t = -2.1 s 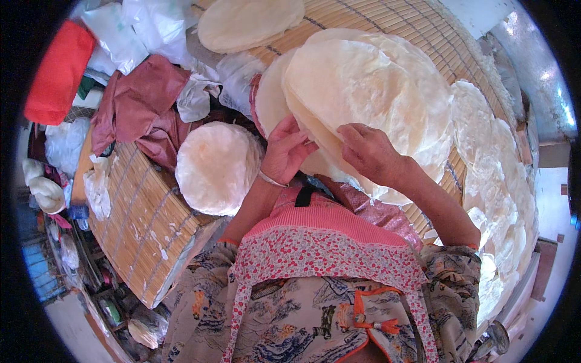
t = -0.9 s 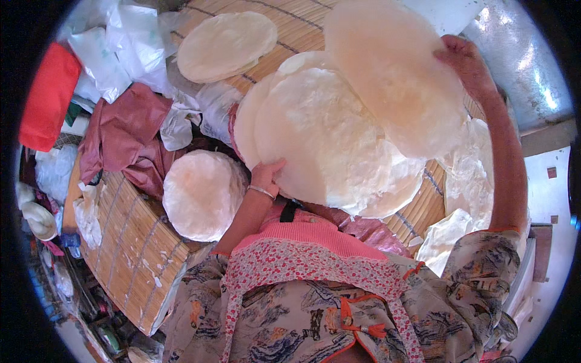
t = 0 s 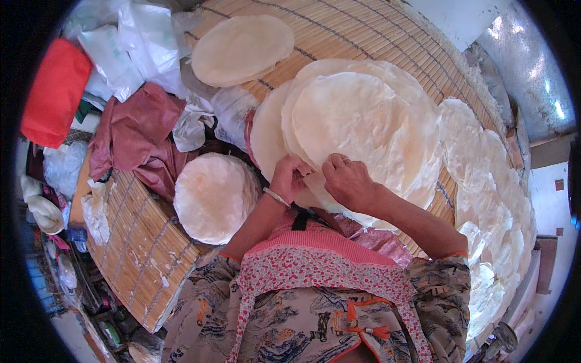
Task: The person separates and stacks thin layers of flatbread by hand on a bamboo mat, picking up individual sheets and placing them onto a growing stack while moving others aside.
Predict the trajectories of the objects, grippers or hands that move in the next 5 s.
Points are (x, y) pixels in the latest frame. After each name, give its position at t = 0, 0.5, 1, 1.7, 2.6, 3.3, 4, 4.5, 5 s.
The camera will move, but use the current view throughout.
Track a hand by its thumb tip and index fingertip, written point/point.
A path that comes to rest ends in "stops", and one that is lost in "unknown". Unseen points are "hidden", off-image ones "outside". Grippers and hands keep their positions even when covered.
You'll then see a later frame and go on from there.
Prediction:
pale round flatbread sheets: (350, 127) (348, 137) (346, 133) (298, 144) (203, 199) (221, 198) stops
thin cream flatbread sheets: hidden hidden hidden hidden (372, 128) (372, 128) (372, 128) (379, 120) (391, 112)
left hand: (301, 160)/(304, 154) (285, 134)/(289, 129) (298, 138)/(294, 128) (241, 124)/(243, 106) (184, 151)/(184, 153) (180, 207)/(187, 207) (184, 204)/(178, 202) (302, 177)/(306, 172) (356, 159)/(362, 156)
right hand: (332, 179)/(331, 170) (364, 157)/(369, 140) (405, 141)/(417, 135) (327, 237)/(335, 194) (230, 217)/(230, 214) (254, 200)/(266, 192) (255, 210)/(262, 195) (386, 185)/(388, 167) (411, 161)/(411, 150)

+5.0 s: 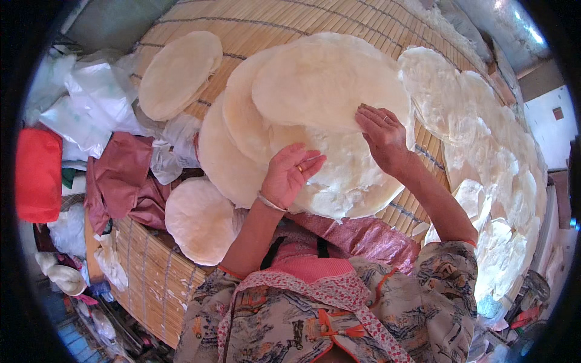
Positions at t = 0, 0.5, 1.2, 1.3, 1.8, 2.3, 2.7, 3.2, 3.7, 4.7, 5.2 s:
thin cream flatbread sheets: (329, 86) (320, 113) (329, 100) (331, 85) (382, 26) (462, 17) (381, 80) (349, 111) (367, 80) (396, 71) (466, 88)
left hand: (298, 153)/(305, 147) (291, 162)/(291, 143) (306, 155)/(299, 141) (307, 150)/(301, 143) (304, 154)/(302, 150) (304, 153)/(302, 147) (307, 152)/(304, 148) (320, 133)/(328, 129) (270, 145)/(268, 140) (278, 132)/(279, 127) (274, 137)/(272, 131)
right hand: (366, 134)/(361, 121) (320, 186)/(327, 151) (341, 151)/(340, 148) (358, 117)/(355, 115) (425, 11)/(422, 9) unknown

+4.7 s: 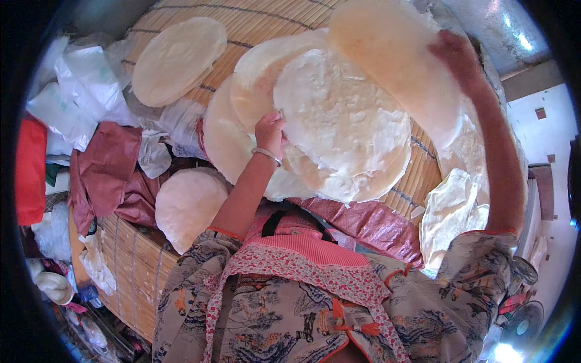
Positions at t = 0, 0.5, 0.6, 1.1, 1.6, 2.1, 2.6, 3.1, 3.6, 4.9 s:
thin cream flatbread sheets: (399, 68) (459, 86) (459, 92) (415, 52) (355, 100) (353, 79) (303, 76) (145, 204) (204, 211) (194, 213)
flatbread with browned center: hidden hidden hidden hidden hidden hidden hidden (285, 104) (285, 104) (322, 102)
left hand: (284, 120)/(284, 115) (279, 126)/(277, 119) (278, 125)/(275, 119) (285, 116)/(282, 114) (296, 87)/(304, 86) (302, 79)/(318, 76) (281, 141)/(295, 142) (139, 258)/(140, 244) (182, 247)/(184, 246) (247, 130)/(245, 133)
right hand: (431, 47)/(434, 50) (504, 52)/(499, 49) (505, 58)/(500, 53) (422, 63)/(417, 52) (346, 100)/(350, 97) (326, 91)/(334, 84) (285, 1)/outside (181, 184)/(180, 168) (240, 201)/(242, 199) (356, 92)/(352, 87)

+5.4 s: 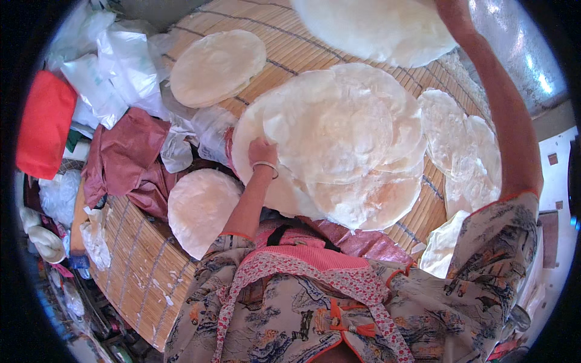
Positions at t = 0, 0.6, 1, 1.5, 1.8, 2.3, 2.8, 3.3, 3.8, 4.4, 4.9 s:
flatbread with browned center: (377, 23) (322, 116) (324, 116) (325, 111) (385, 51) (328, 115) (343, 94) (378, 72) (370, 106) (372, 102) (391, 77)
left hand: (273, 144)/(266, 145) (275, 137)/(274, 137) (282, 137)/(280, 132) (288, 149)/(280, 138) (287, 149)/(280, 137) (292, 130)/(292, 124) (293, 122)/(296, 124) (322, 138)/(326, 139) (328, 129)/(330, 130) (341, 123)/(335, 114) (340, 125)/(334, 119)
right hand: outside (329, 168)/(329, 160) (330, 170)/(331, 151) (338, 143)/(337, 142) (421, 37)/(417, 33) (327, 153)/(329, 149) (370, 75)/(371, 76) (395, 102)/(386, 94) (372, 135)/(371, 130) (366, 136)/(367, 127) (415, 69)/(415, 68)

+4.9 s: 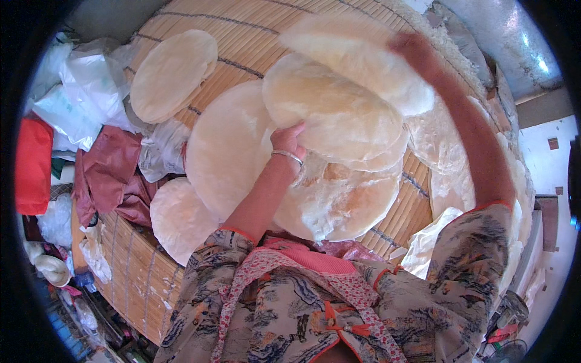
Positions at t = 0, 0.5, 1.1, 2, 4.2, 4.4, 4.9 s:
flatbread with browned center: (359, 62) (321, 129) (312, 134) (331, 142) (310, 50) stops
wrinkled round flatbread: hidden hidden hidden hidden (324, 170) (325, 168) (341, 161)
left hand: (304, 123)/(298, 115) (270, 170)/(272, 160) (266, 165)/(272, 158) (278, 173)/(284, 165) (255, 182)/(263, 178) (265, 176)/(274, 168) (275, 174)/(280, 166)
right hand: (391, 49)/(391, 47) (329, 175)/(327, 172) (291, 179)/(294, 174) (330, 208)/(330, 201) (314, 164)/(307, 149) (286, 225)/(292, 188) (381, 176)/(382, 176)

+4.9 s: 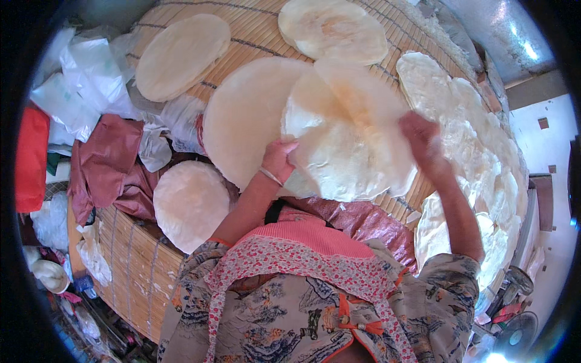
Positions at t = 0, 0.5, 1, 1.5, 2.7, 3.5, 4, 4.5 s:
wrinkled round flatbread: (368, 118) (351, 61) (328, 118) (336, 124) (447, 81) (329, 114) (365, 95) outside
left hand: (296, 142)/(299, 135) (266, 121)/(279, 117) (271, 112)/(284, 110) (295, 113)/(299, 109) (255, 133)/(255, 131) (287, 105)/(294, 109) (273, 85)/(274, 49) outside
right hand: (403, 129)/(404, 129) (365, 121)/(369, 121) (319, 148)/(324, 143) (308, 146)/(318, 126) (489, 52)/(482, 34) (295, 128)/(299, 107) (406, 73)/(383, 42) outside

